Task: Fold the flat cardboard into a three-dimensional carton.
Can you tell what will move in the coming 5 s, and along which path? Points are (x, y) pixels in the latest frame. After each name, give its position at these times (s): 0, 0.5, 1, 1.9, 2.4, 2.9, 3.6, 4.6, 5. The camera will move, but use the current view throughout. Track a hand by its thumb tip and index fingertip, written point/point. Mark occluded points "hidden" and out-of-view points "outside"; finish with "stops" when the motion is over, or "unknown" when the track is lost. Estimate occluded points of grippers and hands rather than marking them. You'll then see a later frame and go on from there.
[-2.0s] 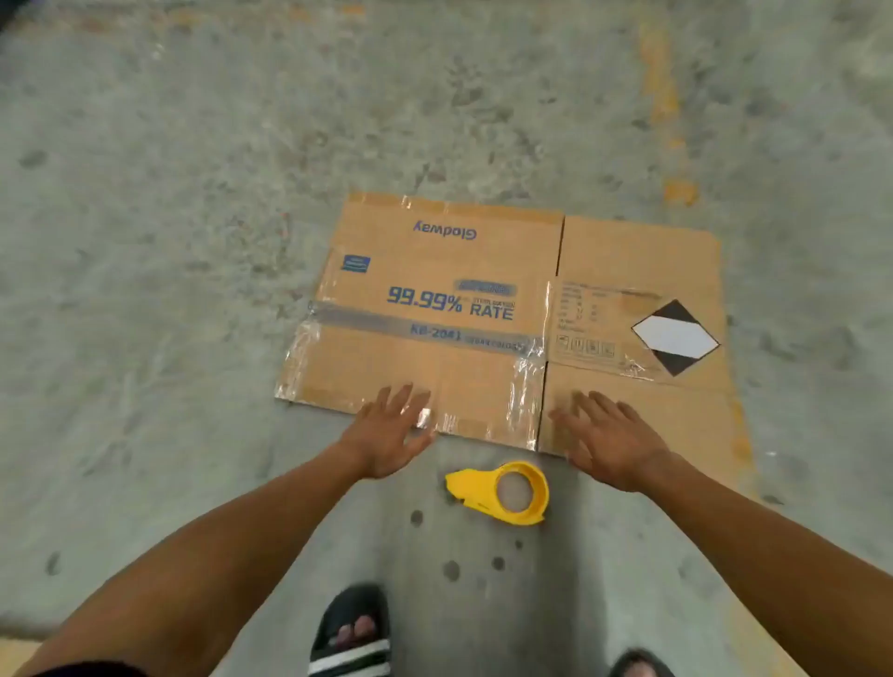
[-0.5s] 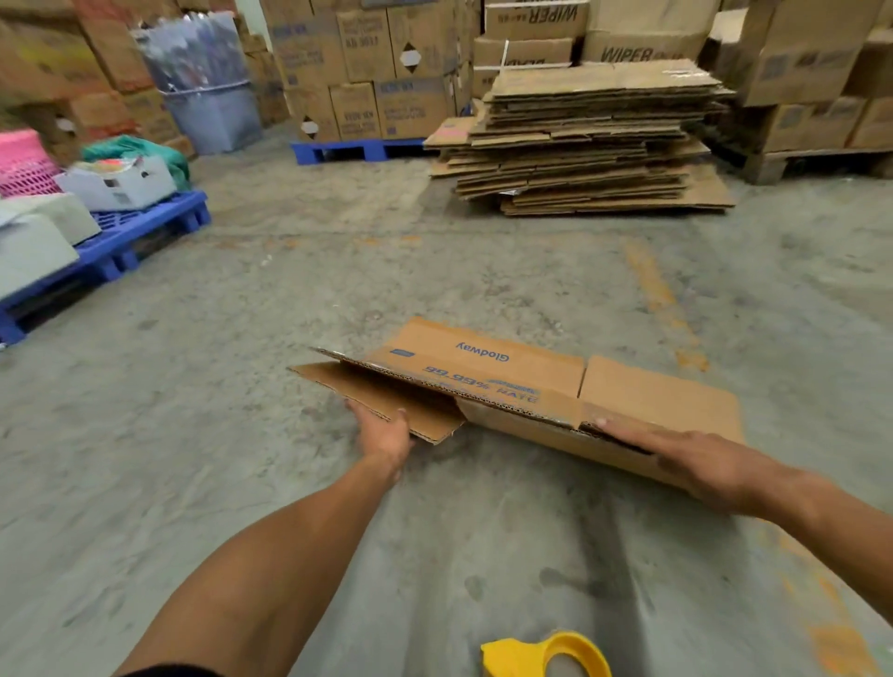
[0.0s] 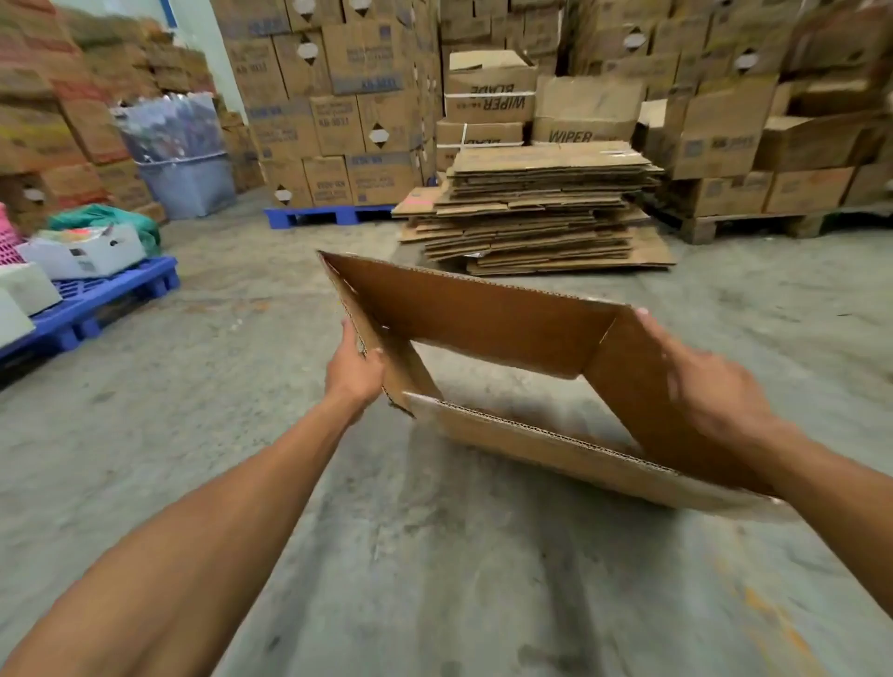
brown cardboard carton: (530, 391) (535, 424) (538, 445) (554, 491) (551, 515) (524, 557) (532, 543) (609, 572) (597, 560)
left hand: (376, 351)/(342, 316) (334, 310)/(358, 287) (349, 331)/(353, 293) (466, 475)/(464, 425) (454, 527)/(464, 451) (441, 472)/(433, 423) (449, 496)/(437, 431) (640, 664)/(591, 625) (561, 594)/(583, 562)
right hand: (671, 367)/(645, 301) (690, 305)/(678, 278) (649, 341)/(653, 298) (708, 393)/(701, 437) (662, 517)/(675, 499) (642, 523)/(661, 508) (562, 499)/(571, 459) (631, 532)/(620, 489) (597, 463)/(615, 494)

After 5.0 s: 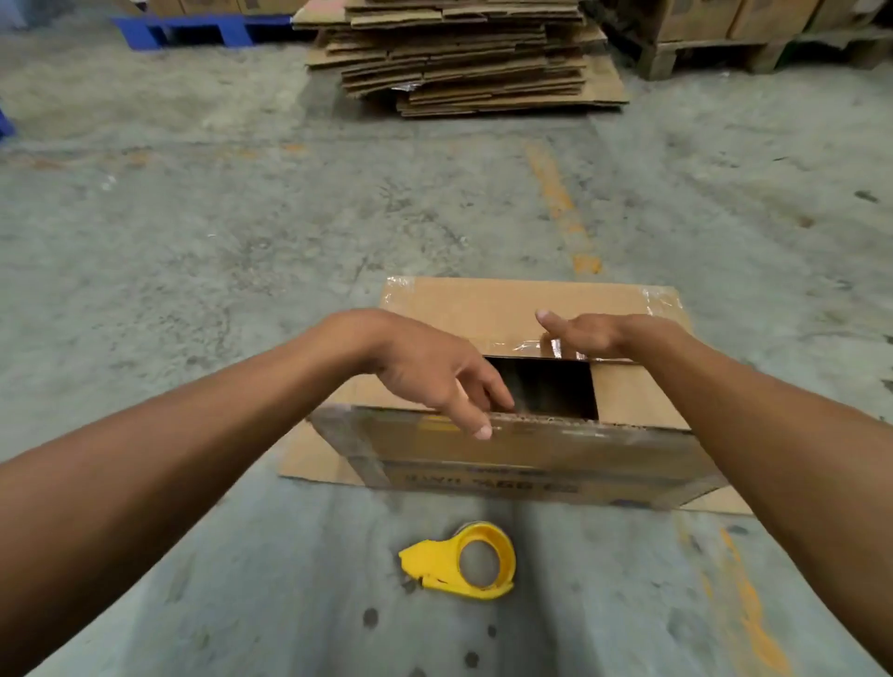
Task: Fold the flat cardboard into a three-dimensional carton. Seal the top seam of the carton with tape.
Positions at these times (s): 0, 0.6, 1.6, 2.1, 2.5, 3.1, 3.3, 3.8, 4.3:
yellow tape dispenser: (459, 563) (459, 563) (448, 566) (444, 554) (484, 380) (577, 312) (582, 319) (583, 342) (570, 368)
left hand: (486, 431)/(510, 401) (432, 376)/(427, 336) (416, 383)/(413, 345) (422, 385)/(416, 345) (402, 305)/(410, 322) (506, 275)/(520, 314) (515, 305)/(520, 316) (504, 343)/(508, 338) (381, 354)/(386, 345)
right hand: (531, 310)/(547, 341) (570, 375)/(572, 337) (477, 618)/(439, 555) (438, 551)/(409, 505) (480, 328)/(451, 327) (598, 257)/(545, 249) (596, 260)/(541, 258) (584, 287)/(534, 286) (569, 322)/(524, 314)

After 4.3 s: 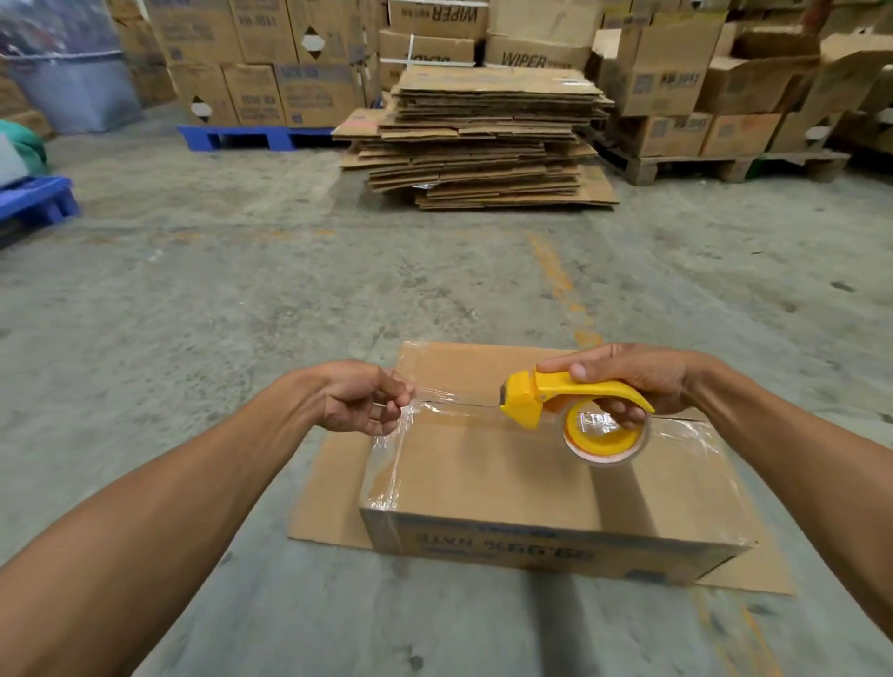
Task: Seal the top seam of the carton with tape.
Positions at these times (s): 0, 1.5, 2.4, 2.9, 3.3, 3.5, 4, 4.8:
yellow tape dispenser: (579, 413) (479, 397) (479, 395) (578, 403) (582, 407) (569, 410) (598, 407) (779, 435)
left hand: (403, 407)/(410, 398) (312, 399)/(302, 410) (430, 424)/(419, 387) (439, 429)/(425, 391) (533, 440)/(518, 393) (507, 434)/(499, 389) (484, 433)/(479, 388) (691, 474)/(667, 413)
right hand: (576, 376)/(535, 372) (455, 390)/(443, 379) (459, 399)/(440, 385) (557, 403)/(535, 391) (561, 406)/(542, 394) (543, 407)/(526, 397) (584, 405)/(561, 393) (759, 429)/(728, 415)

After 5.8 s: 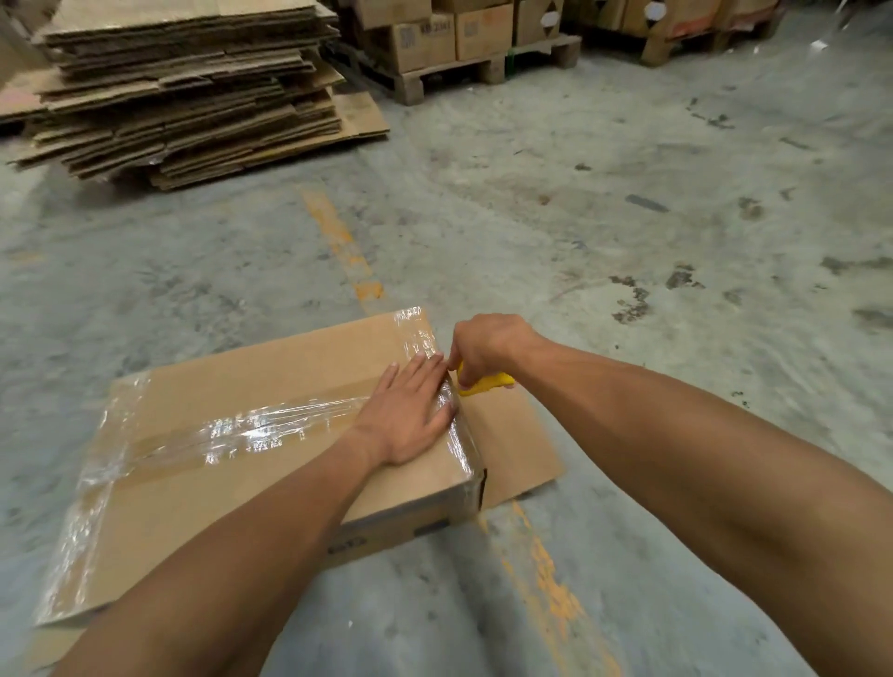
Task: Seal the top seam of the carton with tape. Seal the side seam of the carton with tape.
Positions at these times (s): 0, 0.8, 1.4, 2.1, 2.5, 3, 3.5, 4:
yellow tape dispenser: (484, 381) (603, 424) (482, 360) (370, 357) (384, 342) (398, 348) (405, 407) (337, 431)
left hand: (453, 400)/(445, 356) (444, 415)/(449, 373) (445, 404)/(429, 407) (271, 318)/(302, 366) (321, 309)/(331, 347) (326, 317)/(336, 351) (254, 398)/(254, 397) (268, 318)/(274, 325)
right hand: (465, 379)/(455, 356) (543, 415)/(538, 404) (457, 344)/(463, 326) (356, 309)/(341, 308) (370, 291)/(358, 287) (383, 295)/(368, 292) (381, 360)/(365, 361) (296, 393)/(308, 373)

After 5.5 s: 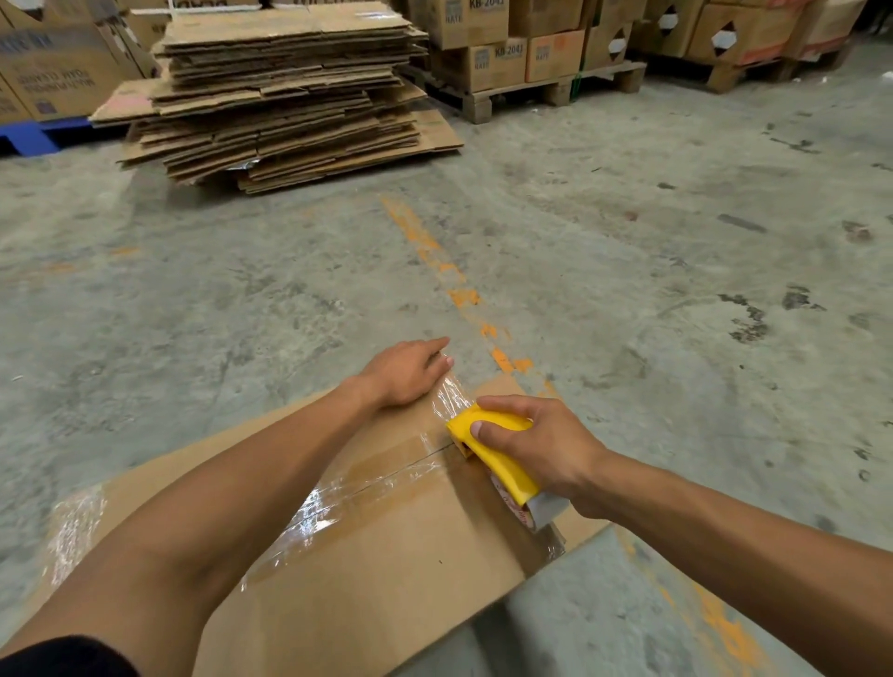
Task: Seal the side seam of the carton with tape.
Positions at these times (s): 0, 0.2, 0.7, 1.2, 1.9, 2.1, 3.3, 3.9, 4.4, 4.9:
yellow tape dispenser: (508, 465) (504, 467) (491, 431) (549, 483) (588, 523) (599, 542) (620, 539) (783, 542) (556, 459) (568, 449)
left hand: (450, 358)/(444, 338) (449, 363)/(453, 339) (455, 375)/(466, 372) (446, 362)/(463, 346) (534, 445)/(543, 436) (533, 448)/(545, 446) (544, 468)/(526, 476) (445, 434)/(431, 447) (451, 480)/(457, 482) (452, 433)/(462, 420)
right hand: (467, 418)/(470, 396) (466, 421)/(469, 399) (455, 384)/(454, 375) (514, 440)/(509, 424) (548, 476)/(539, 454) (566, 499)/(555, 476) (565, 512)/(593, 516) (728, 515)/(738, 503) (523, 439)/(513, 420) (538, 430)/(527, 410)

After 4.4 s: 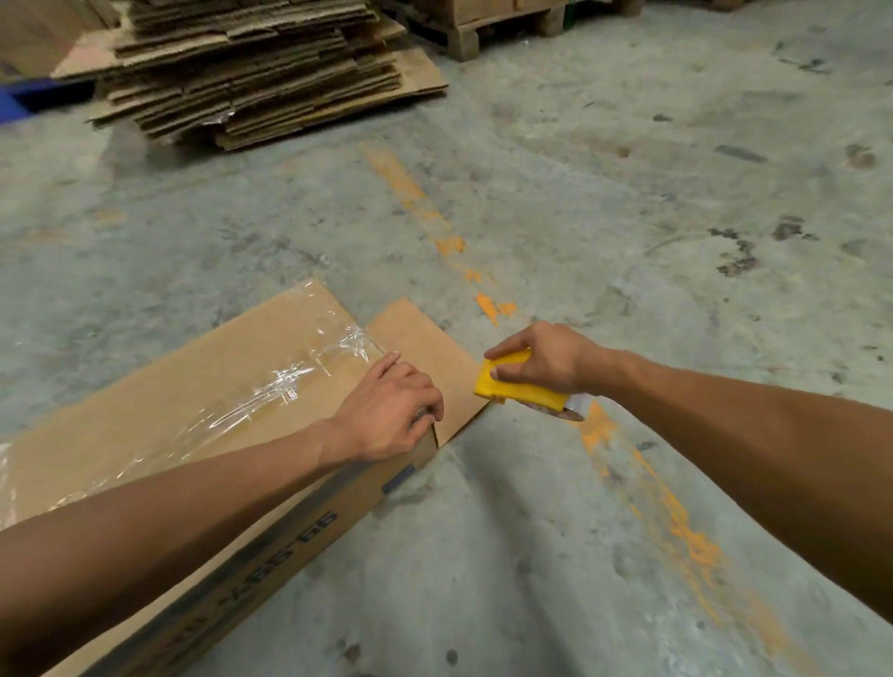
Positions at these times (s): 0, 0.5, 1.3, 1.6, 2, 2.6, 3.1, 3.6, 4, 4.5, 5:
brown cardboard carton: (223, 454) (223, 454) (224, 449) (235, 451) (404, 387) (516, 362) (498, 359) stops
yellow tape dispenser: (526, 388) (538, 379) (308, 353) (371, 351) (358, 335) (532, 287) (561, 290) (546, 323) (547, 376) (472, 380) (458, 400)
left hand: (428, 413)/(435, 416) (428, 370)/(440, 359) (101, 492)/(97, 450) (118, 451)/(93, 431) (323, 401)/(299, 369) (446, 325)/(461, 334) (475, 273)/(495, 308) (465, 333)/(471, 334) (340, 322)/(339, 334) (326, 273)/(329, 282) (340, 295)/(341, 303)
right hand: (492, 370)/(486, 355) (508, 361)/(499, 345) (278, 336)/(271, 309) (344, 333)/(334, 307) (334, 315)/(324, 286) (521, 228)/(491, 233) (552, 232)/(502, 238) (530, 266)/(495, 274) (519, 332)/(492, 325) (436, 337)/(425, 321) (421, 360)/(417, 343)

